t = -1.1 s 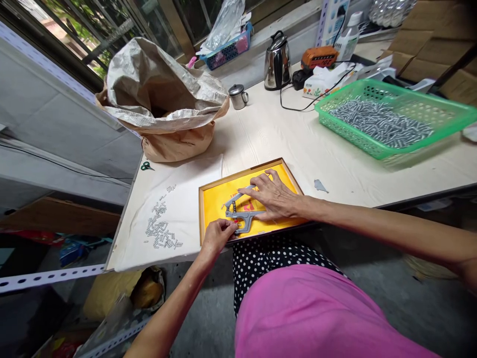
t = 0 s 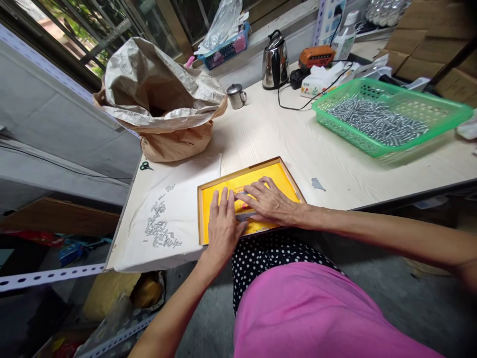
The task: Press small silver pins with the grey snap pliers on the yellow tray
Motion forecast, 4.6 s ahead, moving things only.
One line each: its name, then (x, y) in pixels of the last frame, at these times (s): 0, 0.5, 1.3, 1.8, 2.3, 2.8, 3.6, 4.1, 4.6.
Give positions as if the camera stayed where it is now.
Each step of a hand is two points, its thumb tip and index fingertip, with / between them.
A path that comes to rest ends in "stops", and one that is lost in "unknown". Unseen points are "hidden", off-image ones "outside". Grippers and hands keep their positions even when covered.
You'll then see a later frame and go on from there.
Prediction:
grey snap pliers: (243, 211) (245, 203) (243, 197) (263, 179) (258, 193) (268, 184) (235, 207) stops
left hand: (242, 219)/(234, 197) (242, 210)/(240, 195) (253, 213)/(256, 212) (195, 215)/(192, 207) (197, 220)/(198, 211) (228, 222)/(223, 211) (161, 229)/(166, 230) (161, 229)/(166, 231) (216, 218)/(220, 219)
right hand: (247, 212)/(237, 195) (251, 195)/(245, 193) (257, 182)/(262, 182) (289, 164)/(290, 172) (281, 178)/(284, 182) (291, 176)/(291, 182) (253, 184)/(259, 187) (251, 187)/(257, 189) (248, 185)/(255, 187)

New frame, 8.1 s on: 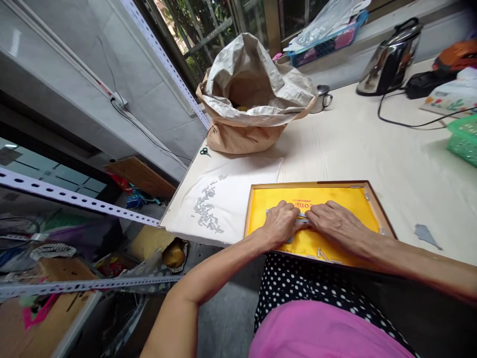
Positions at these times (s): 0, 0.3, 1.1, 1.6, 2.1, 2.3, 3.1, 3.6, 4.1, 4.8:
grey snap pliers: (303, 218) (305, 219) (316, 218) (297, 220) (296, 219) (295, 219) (293, 224) (292, 224) (296, 219) (319, 207)
left hand: (313, 224)/(296, 222) (312, 229)/(303, 219) (212, 205)/(212, 208) (222, 203)/(224, 202) (279, 227)/(275, 230) (277, 228)/(275, 232) (280, 233)/(277, 235) (292, 235)/(284, 210) (299, 224)/(294, 217) (334, 231)/(336, 229)
right hand: (316, 218)/(315, 225) (310, 225)/(316, 216) (346, 195)/(341, 198) (319, 196)/(323, 199) (314, 195)/(320, 198) (312, 194)/(320, 197) (305, 236)/(300, 197) (317, 234)/(303, 203) (309, 220)/(303, 220) (346, 228)/(347, 208)

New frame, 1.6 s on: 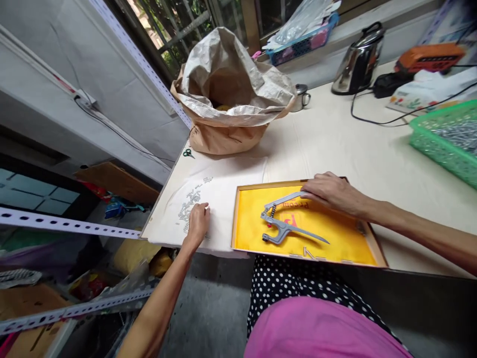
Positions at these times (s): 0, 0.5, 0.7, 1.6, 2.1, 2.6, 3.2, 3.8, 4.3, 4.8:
grey snap pliers: (284, 222) (282, 221) (281, 221) (280, 226) (279, 226) (282, 220) (303, 207) (312, 215) (286, 218) (280, 218)
left hand: (208, 210)/(210, 208) (267, 230)/(263, 233) (265, 231)/(264, 235) (268, 236)/(265, 239) (280, 238)/(270, 213) (286, 225)/(281, 218) (318, 231)/(321, 228) (196, 213)/(200, 218) (232, 215)/(234, 217) (264, 224)/(264, 228)
right hand: (303, 197)/(307, 199) (297, 196)/(304, 197) (296, 195)/(303, 197) (292, 238)/(285, 198) (303, 234)/(288, 204) (295, 220)/(290, 221) (329, 227)/(329, 207) (350, 201)/(353, 195) (308, 197)/(319, 199) (299, 195)/(309, 198)

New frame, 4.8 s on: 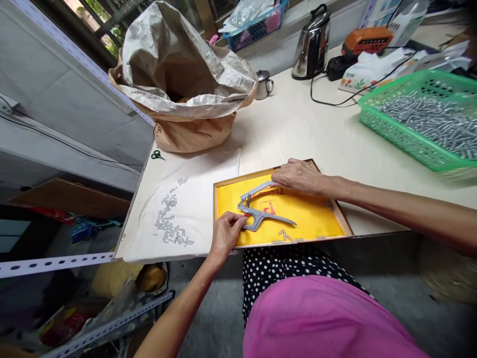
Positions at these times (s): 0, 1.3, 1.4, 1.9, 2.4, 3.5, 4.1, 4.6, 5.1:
grey snap pliers: (258, 210) (258, 211) (258, 212) (257, 210) (264, 206) (293, 202) (285, 212) (266, 215) (266, 214)
left hand: (243, 218)/(244, 222) (244, 220)/(244, 224) (244, 219)/(244, 224) (243, 219)/(243, 224) (263, 211)/(262, 190) (246, 203)/(248, 194) (166, 221)/(171, 222) (251, 222)/(251, 224) (254, 225)/(250, 228)
right hand: (272, 184)/(282, 185) (272, 218)/(265, 186) (275, 225)/(266, 187) (275, 214)/(265, 190) (274, 208)/(263, 189) (317, 179)/(314, 177) (306, 189)/(305, 190) (281, 189)/(290, 190) (278, 188)/(286, 189)

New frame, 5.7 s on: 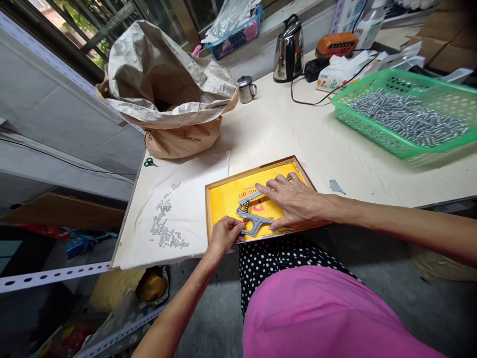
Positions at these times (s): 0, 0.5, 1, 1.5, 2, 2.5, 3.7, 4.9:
grey snap pliers: (253, 214) (253, 212) (256, 208) (254, 204) (264, 202) (278, 194) (253, 209) (255, 210)
left hand: (244, 224)/(243, 228) (241, 224)/(241, 228) (256, 215)/(256, 195) (255, 210)/(256, 201) (272, 221)/(273, 218) (167, 231)/(172, 235) (236, 219)/(235, 221) (244, 218)/(243, 220)
right hand: (268, 225)/(258, 189) (272, 219)/(261, 191) (264, 212)/(258, 197) (256, 211)/(257, 198) (281, 193)/(281, 188) (300, 177)/(301, 176) (267, 182)/(273, 183) (268, 225)/(261, 182)

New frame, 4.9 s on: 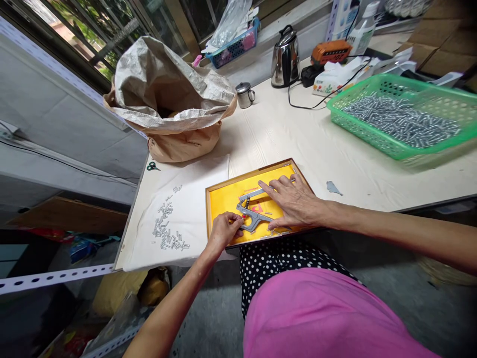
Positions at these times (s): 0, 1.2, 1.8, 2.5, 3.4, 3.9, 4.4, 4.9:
grey snap pliers: (254, 212) (252, 204) (260, 198) (264, 201) (252, 210) (251, 209) stops
left hand: (244, 220)/(242, 222) (251, 209)/(249, 199) (261, 208)/(258, 207) (180, 227)/(179, 230) (203, 222)/(203, 224) (238, 216)/(236, 220) (243, 217)/(236, 222) (242, 216)/(235, 219)
right hand: (266, 226)/(260, 184) (256, 207)/(260, 200) (264, 201)/(268, 189) (288, 180)/(291, 180) (268, 187)/(272, 188) (265, 184)/(270, 187) (264, 184)/(270, 187) (262, 182)/(267, 185)

